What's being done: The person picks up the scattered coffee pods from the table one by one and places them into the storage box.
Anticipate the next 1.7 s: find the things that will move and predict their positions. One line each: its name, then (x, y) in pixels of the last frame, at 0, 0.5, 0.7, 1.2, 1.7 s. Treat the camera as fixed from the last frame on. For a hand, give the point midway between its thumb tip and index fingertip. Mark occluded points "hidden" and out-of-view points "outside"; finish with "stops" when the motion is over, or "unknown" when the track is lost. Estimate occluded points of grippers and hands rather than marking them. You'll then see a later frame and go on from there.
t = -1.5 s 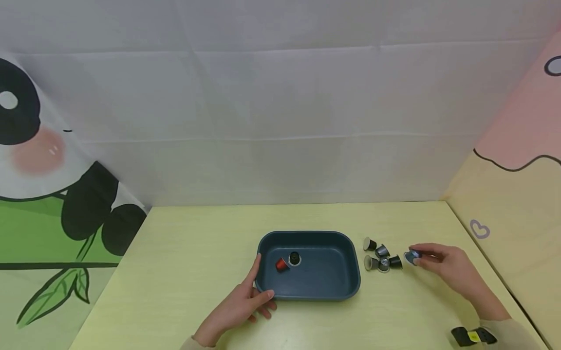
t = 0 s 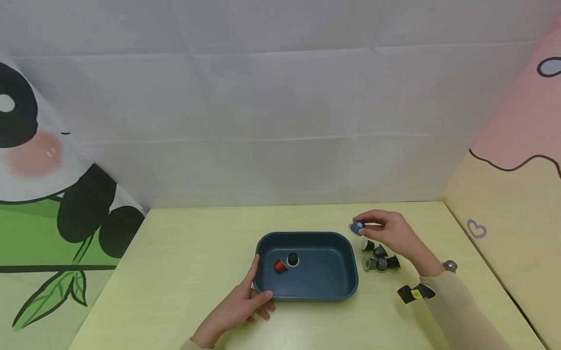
blue coffee pod: (357, 228) (335, 222) (324, 222) (309, 223) (300, 225)
right hand: (349, 225) (326, 220) (317, 219) (301, 220) (292, 222)

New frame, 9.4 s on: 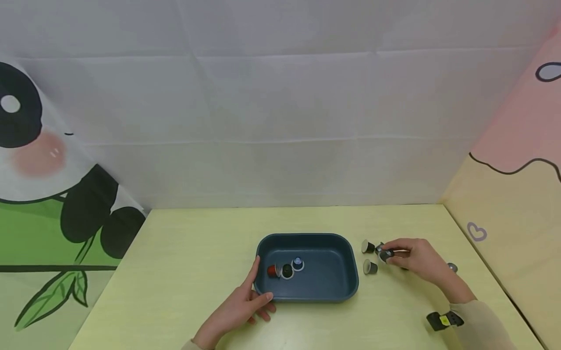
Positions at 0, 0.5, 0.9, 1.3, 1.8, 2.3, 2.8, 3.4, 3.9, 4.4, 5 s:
blue-grey coffee pod: (385, 255) (382, 249) (376, 242) (369, 235) (353, 229) (332, 226) (313, 225) (303, 227) (293, 240) (290, 252) (287, 256)
right hand: (376, 254) (372, 247) (366, 241) (359, 235) (343, 228) (323, 225) (305, 223) (294, 226) (284, 239) (280, 251) (277, 255)

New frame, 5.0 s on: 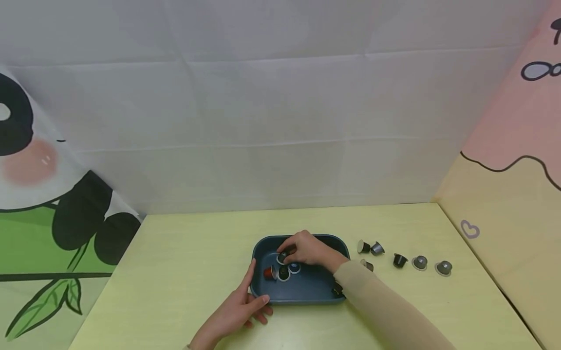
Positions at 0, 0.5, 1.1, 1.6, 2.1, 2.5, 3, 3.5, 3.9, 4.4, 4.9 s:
right hand: (274, 257) (272, 258) (270, 251) (272, 241) (287, 233) (312, 230) (340, 238) (356, 251) (360, 259) (358, 265) (354, 270)

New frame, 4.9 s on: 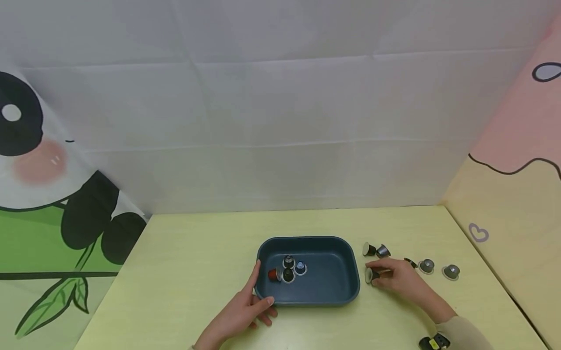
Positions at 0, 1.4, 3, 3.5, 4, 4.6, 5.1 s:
dark grey coffee pod with silver lid: (372, 276) (377, 266) (363, 236) (352, 227) (337, 220) (319, 216) (310, 219)
right hand: (360, 272) (367, 265) (355, 235) (344, 227) (329, 220) (311, 216) (302, 218)

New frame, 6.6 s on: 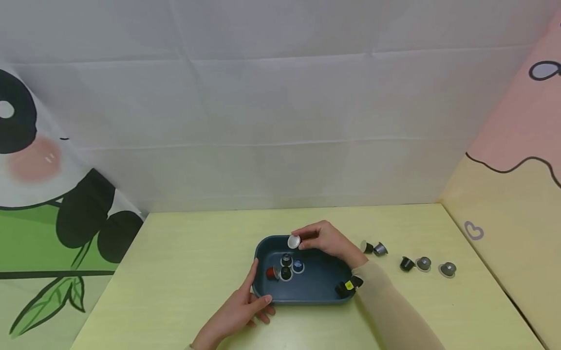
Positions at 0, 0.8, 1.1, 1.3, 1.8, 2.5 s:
dark grey coffee pod with silver lid: (295, 241) (295, 253) (294, 254) (293, 255) (290, 260) (288, 260)
right hand: (287, 240) (286, 252) (286, 253) (285, 254) (283, 254) (280, 245)

